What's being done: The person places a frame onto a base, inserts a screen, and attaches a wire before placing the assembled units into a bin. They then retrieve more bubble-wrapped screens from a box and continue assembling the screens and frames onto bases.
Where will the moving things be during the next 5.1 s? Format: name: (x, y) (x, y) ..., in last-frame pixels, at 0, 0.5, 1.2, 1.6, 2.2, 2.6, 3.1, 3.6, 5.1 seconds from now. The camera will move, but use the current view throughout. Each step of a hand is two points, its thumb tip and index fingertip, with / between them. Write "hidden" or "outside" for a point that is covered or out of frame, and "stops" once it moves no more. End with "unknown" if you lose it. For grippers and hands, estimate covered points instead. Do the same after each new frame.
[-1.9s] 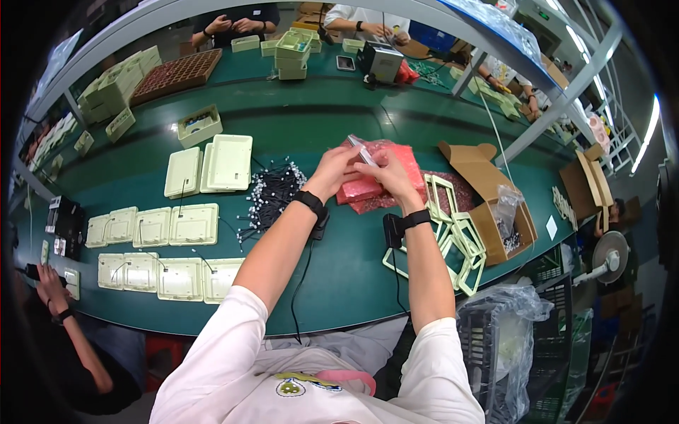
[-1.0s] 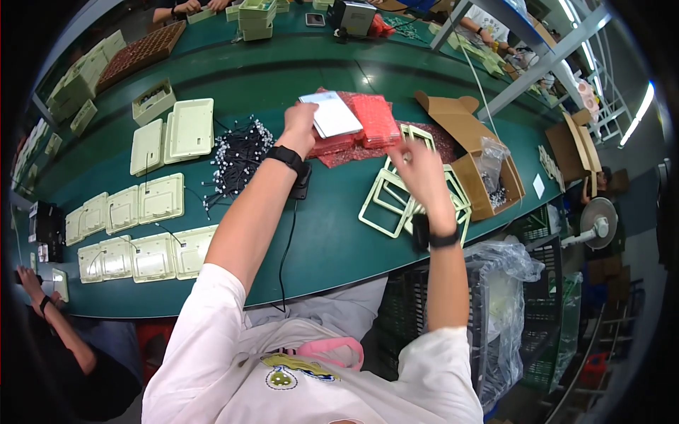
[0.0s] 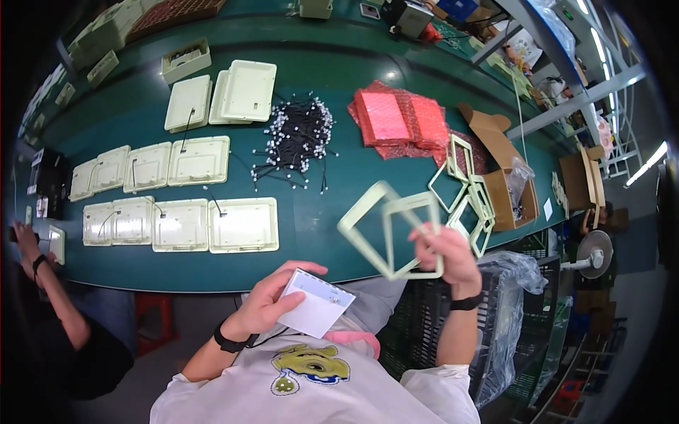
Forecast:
white screen panel: hidden hidden (293, 258) (306, 263) (335, 248) (338, 242) (332, 243) stops
white screen panel: (315, 303) (307, 295) (327, 251) (335, 248) (346, 244) (406, 233) (389, 232) stops
pale green plastic frame: (377, 229) (329, 233) (329, 233) (329, 233) (329, 233) (329, 233) (329, 243) stops
pale green plastic frame: (413, 235) (408, 190) (401, 231) (401, 231) (401, 231) (401, 231) (395, 230) (390, 230) (388, 231)
left hand: (301, 295)/(316, 282) (298, 286)/(311, 272) (314, 256)/(304, 243) (314, 264)/(311, 238) (335, 268)/(329, 225) (329, 271)/(342, 230) (320, 270)/(341, 239) (323, 271)/(343, 239) (330, 295)/(335, 249)
right hand: (432, 225)/(415, 229) (395, 217)/(388, 213) (317, 291)/(344, 246) (323, 281)/(351, 235) (343, 270)/(356, 218) (411, 266)/(410, 220) (409, 252)/(390, 223) (404, 249)/(383, 222) (375, 218)/(367, 203)

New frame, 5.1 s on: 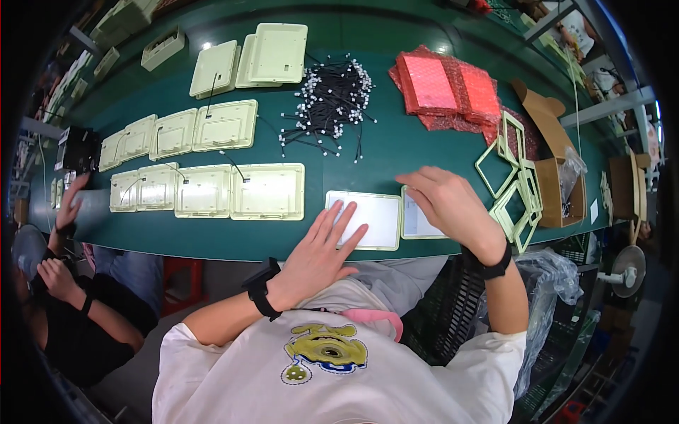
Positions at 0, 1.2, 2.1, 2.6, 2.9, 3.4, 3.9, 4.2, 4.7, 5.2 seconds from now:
short black wire with white plugs: hidden hidden (332, 188) (329, 195) (329, 206) (329, 203) (330, 204) hidden hidden hidden
short black wire with white plugs: hidden (406, 91) (440, 202) (437, 204) (431, 201) (431, 199) (432, 200) hidden hidden hidden
left hand: (357, 275)/(367, 225) (328, 155)/(329, 148) (334, 190)/(340, 184) (330, 201)/(337, 196) (332, 210)/(338, 204) (332, 205)/(341, 193) (331, 205)/(341, 194) (333, 204)/(343, 194) (337, 200)/(352, 190) (345, 203)/(361, 188)
right hand: (414, 197)/(407, 179) (421, 70)/(412, 63) (434, 203)/(432, 198) (431, 205)/(430, 199) (427, 204)/(425, 199) (425, 201)/(427, 189) (430, 201)/(427, 194) (428, 204)/(426, 199) (431, 203)/(427, 199) (433, 200)/(427, 196)

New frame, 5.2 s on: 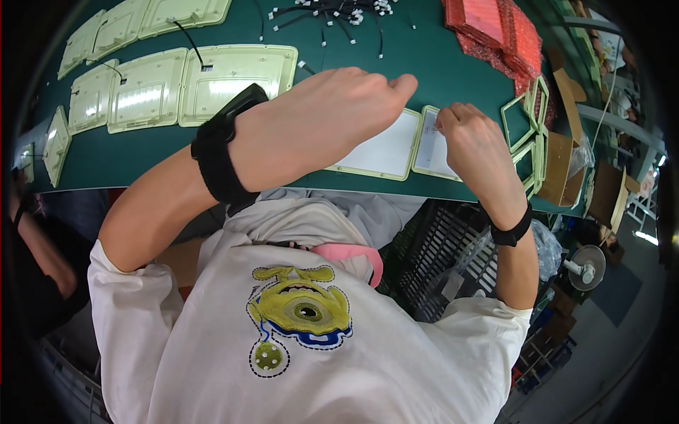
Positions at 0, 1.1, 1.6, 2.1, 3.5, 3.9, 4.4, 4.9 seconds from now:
short black wire with white plugs: hidden hidden hidden (355, 119) hidden hidden (335, 84) (335, 84)
left hand: (348, 111)/(377, 95) (330, 99)/(362, 86) (315, 103)/(354, 90) (312, 108)/(340, 88) (319, 109)/(315, 104) (322, 111)/(318, 107) (355, 177)/(369, 158) (318, 169)/(319, 142)
right hand: (453, 133)/(446, 125) (442, 129)/(438, 125) (436, 133)/(435, 132) (441, 127)/(439, 120) (449, 129)/(441, 119) (448, 130)/(443, 123) (436, 136)/(434, 129) outside

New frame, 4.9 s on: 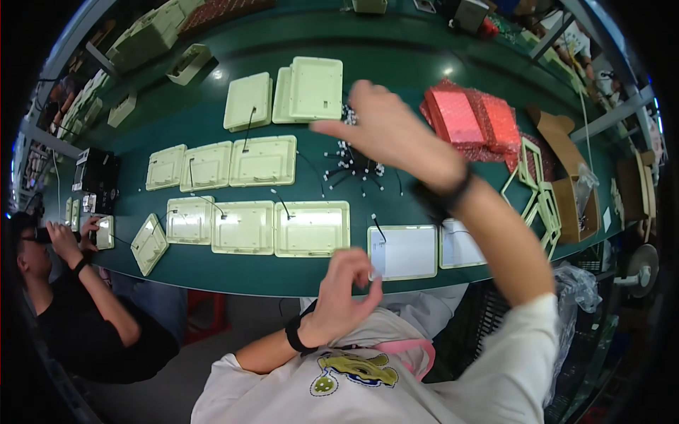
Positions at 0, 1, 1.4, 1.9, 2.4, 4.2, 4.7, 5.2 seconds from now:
pale green plastic frame: (403, 252) (403, 252) (403, 252) (403, 252) (401, 255) (302, 240) (274, 238) (273, 235)
short black wire with white plugs: (379, 229) (384, 228) (385, 231) (387, 234) (383, 233) hidden (248, 202) (248, 202)
pale green plastic base cover: (316, 88) (411, 142) (415, 242) (403, 253) (401, 253) (302, 238) (273, 235) (273, 234)
pale green plastic base cover: hidden (318, 90) (318, 90) (318, 90) (318, 90) (318, 90) (314, 84) (323, 48)
assembled pale green unit with wire: (312, 228) (312, 228) (312, 228) (312, 228) (312, 228) (229, 237) (210, 234) (210, 234)
assembled pale green unit with wire: (243, 227) (243, 227) (243, 227) (243, 227) (243, 227) (184, 236) (168, 233) (168, 233)
assembled pale green unit with wire: (190, 219) (190, 219) (190, 219) (190, 219) (190, 219) (148, 231) (137, 228) (137, 228)
left hand: (377, 280)/(375, 262) (386, 233)/(397, 227) (381, 241)/(393, 233) (372, 257)/(372, 220) (372, 284)/(382, 237) (299, 274)/(282, 225) (266, 268)/(246, 219) (313, 269)/(304, 247)
right hand: (323, 138)/(360, 103) (455, 152)/(436, 144) (417, 268)/(403, 245) (395, 278)/(382, 266) (424, 279)/(424, 249) (335, 269)/(325, 235) (281, 134)/(308, 94) (301, 70)/(341, 29)

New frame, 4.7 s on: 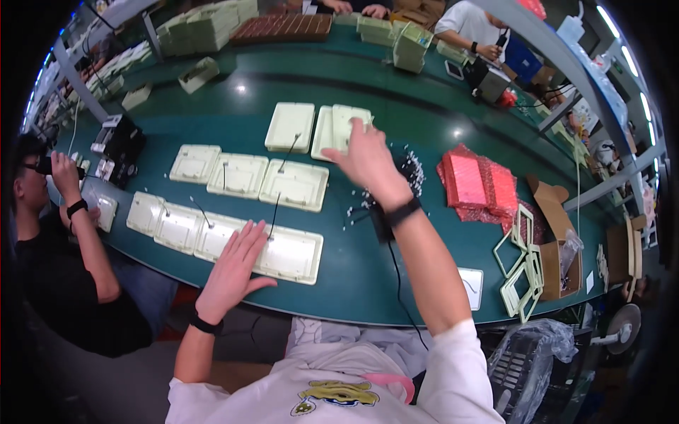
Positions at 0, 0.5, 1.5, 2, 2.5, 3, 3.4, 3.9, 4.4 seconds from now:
pale green plastic frame: (469, 288) (469, 288) (469, 288) (469, 288) (469, 288) (454, 291) (454, 290) (454, 290) (387, 282)
short black wire with white plugs: (470, 285) (470, 285) (470, 285) (466, 287) (463, 289) (460, 290) (457, 289) (460, 293) (391, 287)
pale green plastic base cover: (351, 127) (367, 97) (455, 333) (468, 307) (463, 297) (451, 292) (452, 290) (452, 290) (385, 281)
left hand: (273, 284)/(267, 233) (330, 289)/(328, 267) (459, 325)/(463, 322) (453, 291)/(465, 286) (444, 290)/(460, 286) (427, 310)/(444, 270) (426, 311)/(443, 269) (429, 311)/(447, 270) (360, 304)/(379, 265)
right hand: (316, 165)/(345, 135) (348, 114)/(388, 85) (461, 357)/(468, 314) (468, 331)/(478, 289) (461, 326)/(476, 278) (455, 319)/(453, 275) (462, 314)/(458, 273) (462, 313)/(459, 275) (408, 311)/(402, 272)

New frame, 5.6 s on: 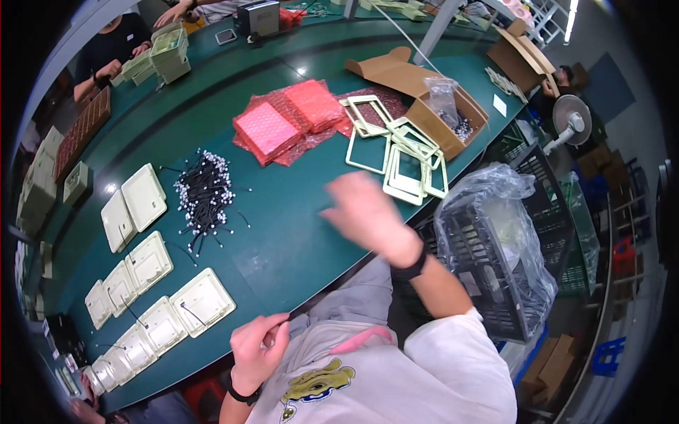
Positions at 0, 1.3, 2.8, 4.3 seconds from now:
pale green plastic frame: (405, 173) (277, 262) (264, 275) (257, 276)
pale green plastic frame: hidden (410, 168) (309, 225) (323, 231)
left hand: (282, 324)/(282, 319) (279, 298)/(261, 256) (267, 310)/(254, 262) (281, 291)/(271, 254)
right hand: (326, 222)/(324, 195) (409, 191)/(409, 181) (314, 241)/(294, 223) (260, 142)/(276, 112)

